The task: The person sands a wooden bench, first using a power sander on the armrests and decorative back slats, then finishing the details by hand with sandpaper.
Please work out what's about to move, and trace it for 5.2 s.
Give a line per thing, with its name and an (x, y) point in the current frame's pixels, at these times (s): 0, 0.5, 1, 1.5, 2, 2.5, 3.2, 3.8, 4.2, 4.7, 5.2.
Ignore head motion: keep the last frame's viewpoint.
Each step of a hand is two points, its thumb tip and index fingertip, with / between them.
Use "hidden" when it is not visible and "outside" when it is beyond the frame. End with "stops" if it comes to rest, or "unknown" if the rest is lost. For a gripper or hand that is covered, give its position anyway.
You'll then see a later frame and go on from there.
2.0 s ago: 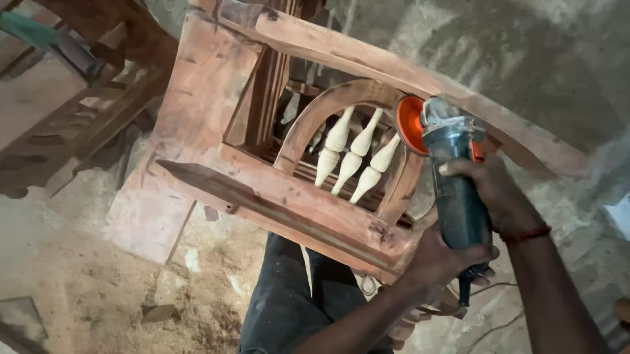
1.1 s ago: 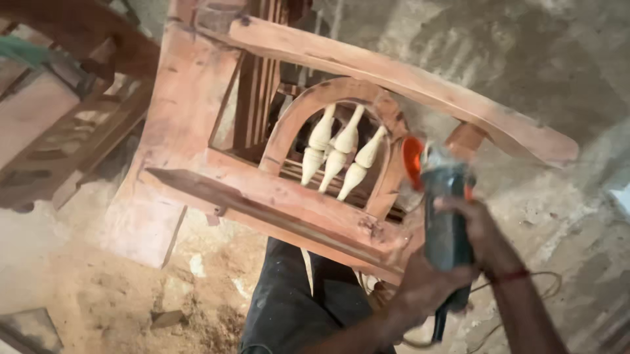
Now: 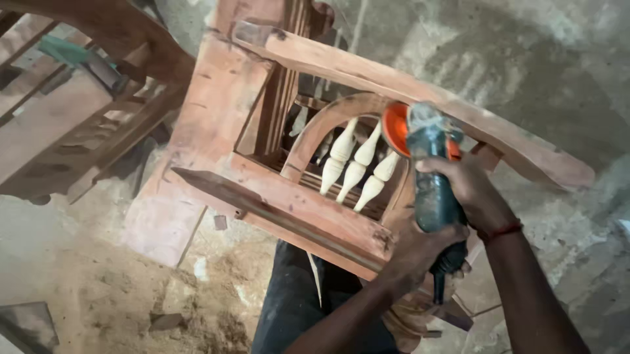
teal power sander with orange disc: (433, 177) (431, 228) (390, 206) (349, 144) (327, 187) (366, 157) (378, 152) (351, 189) (339, 185) (343, 170) (391, 199)
left hand: (468, 230)/(458, 227) (448, 303)/(437, 285) (419, 285)/(405, 253) (384, 208)/(384, 187) (376, 252)/(379, 228) (412, 219)/(408, 209) (424, 213)/(416, 203) (394, 261)/(398, 237) (406, 242)/(409, 231) (403, 231)/(403, 221) (401, 293)/(399, 252)
right hand: (424, 163)/(422, 164) (427, 227)/(421, 222) (375, 211)/(378, 193) (327, 142)/(335, 105) (308, 200)/(326, 177) (347, 160)/(354, 131) (363, 152)/(364, 145) (332, 208)/(346, 186) (319, 205)/(336, 168) (321, 191)/(337, 164) (410, 193)/(392, 196)

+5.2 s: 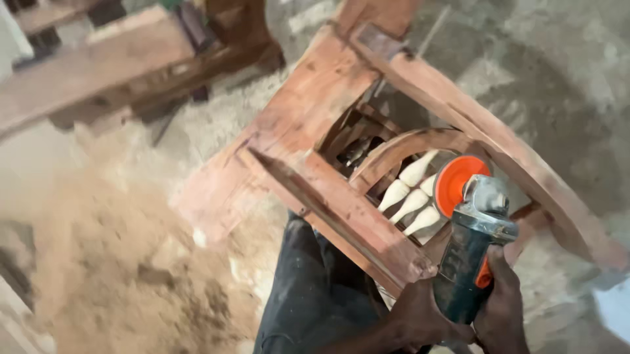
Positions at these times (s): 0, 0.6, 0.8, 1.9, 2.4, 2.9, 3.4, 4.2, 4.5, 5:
teal power sander with orange disc: (472, 246) (499, 317) (505, 334) (510, 308) (501, 240) (491, 251) (499, 303) outside (547, 340) (504, 339)
left hand: (472, 336)/(466, 295) (416, 226)/(432, 192) (452, 170)/(456, 129) (476, 284)/(470, 271) (560, 296)/(532, 289) (540, 313)/(522, 307) outside/(489, 343) outside outside outside
right hand: (496, 247)/(469, 241) (516, 322)/(503, 305) (511, 340)/(500, 322) (546, 308)/(512, 292) (526, 231)/(502, 225) (507, 244)/(484, 240) (517, 311)/(492, 285) outside outside outside

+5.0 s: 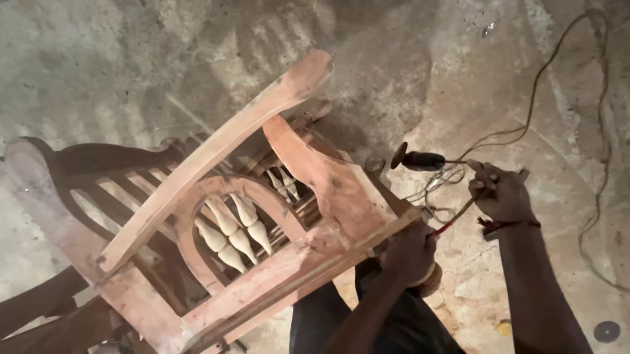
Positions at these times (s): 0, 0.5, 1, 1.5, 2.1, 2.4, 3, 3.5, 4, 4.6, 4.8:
teal power sander with orange disc: (419, 160) (423, 169) (443, 185) (480, 128) (477, 147) (462, 146) (471, 162) (471, 162) (471, 162) hidden hidden
left hand: (436, 236)/(432, 237) (444, 324)/(436, 292) (495, 263)/(487, 233) (437, 219)/(435, 207) (418, 210)/(409, 202) (417, 205)/(410, 198) (408, 198)/(402, 194) (393, 218)/(395, 192) (282, 308)/(269, 279) outside outside
right hand: (491, 161)/(470, 160) (504, 201)/(488, 196) (559, 182)/(545, 181) (579, 172)/(569, 169) (536, 236)/(528, 236) (463, 295)/(453, 294) (554, 234)/(547, 232) (426, 213)/(427, 208) (369, 189)/(379, 190) (191, 330)/(194, 298) (147, 351)/(144, 324)

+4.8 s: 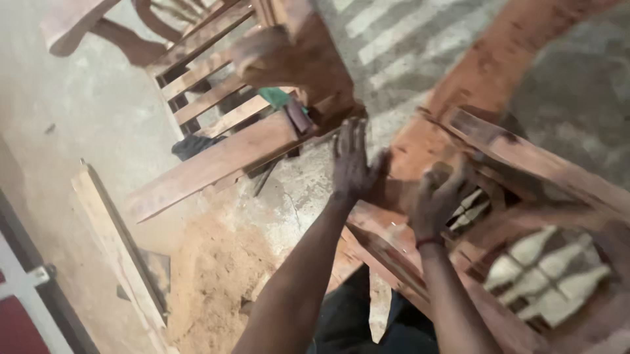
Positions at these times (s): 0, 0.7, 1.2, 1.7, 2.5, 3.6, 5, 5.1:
green and dark sandpaper bundle: (282, 102) (282, 102) (282, 102) (282, 102) (271, 104) (361, 173) (368, 177) (365, 178)
folded maroon sandpaper: (299, 117) (299, 117) (299, 117) (299, 117) hidden (373, 208) (405, 209) (417, 211)
left hand: (378, 149)/(356, 119) (268, 113)/(262, 120) (266, 108)/(263, 120) (258, 118)/(254, 122) (287, 111)/(263, 113) (376, 198)/(360, 192) (376, 210)/(370, 187) (372, 215)/(365, 193)
right hand: (429, 173)/(461, 158) (404, 140)/(439, 145) (402, 141)/(435, 143) (404, 139)/(438, 143) (407, 144)/(438, 145) (417, 146)/(447, 129) (413, 218)/(413, 204) (422, 220)/(427, 205)

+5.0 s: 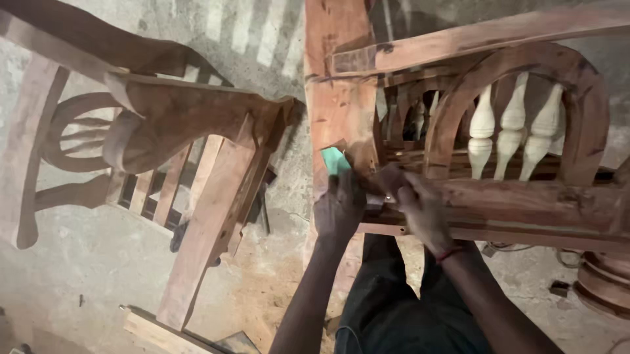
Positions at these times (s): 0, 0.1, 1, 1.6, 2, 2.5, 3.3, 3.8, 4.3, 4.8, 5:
green and dark sandpaper bundle: (340, 167) (340, 168) (351, 167) (366, 201) (369, 200) (349, 192) (374, 192) stops
folded maroon sandpaper: (392, 181) (405, 177) (435, 178) (436, 186) (436, 185) (447, 172) (583, 195) (565, 189) (583, 208) (574, 201) (575, 192)
left hand: (362, 193)/(349, 173) (361, 199)/(348, 180) (360, 170)/(339, 141) (353, 195)/(334, 173) (364, 199)/(351, 172) (398, 203)/(385, 170) (455, 210)/(457, 177) (494, 209)/(487, 172) (529, 143)/(515, 103) (541, 133)/(532, 87) (544, 135)/(529, 87)
right hand: (402, 188)/(400, 171) (413, 186)/(415, 167) (441, 176)/(428, 189) (444, 177)/(429, 188) (444, 178)/(432, 184) (450, 172)/(441, 192) (590, 200)/(577, 186) (559, 194)/(566, 176) (576, 214)/(577, 193) (565, 211)/(565, 214) (572, 198)/(569, 187)

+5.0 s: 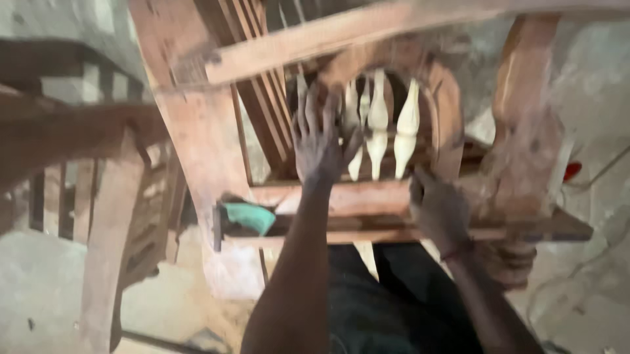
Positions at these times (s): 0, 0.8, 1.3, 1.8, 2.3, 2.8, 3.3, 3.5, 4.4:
folded maroon sandpaper: (415, 179) (414, 169) (453, 183) (423, 180) (419, 188) (421, 195) (415, 186) (413, 180) (424, 176)
right hand: (414, 186)/(415, 174) (412, 182)/(419, 165) (461, 192)/(450, 183) (415, 192)/(425, 167) (414, 193)/(419, 176) (414, 203)/(419, 182) (410, 193)/(416, 178) (410, 182)/(414, 166) (421, 182)/(422, 174)

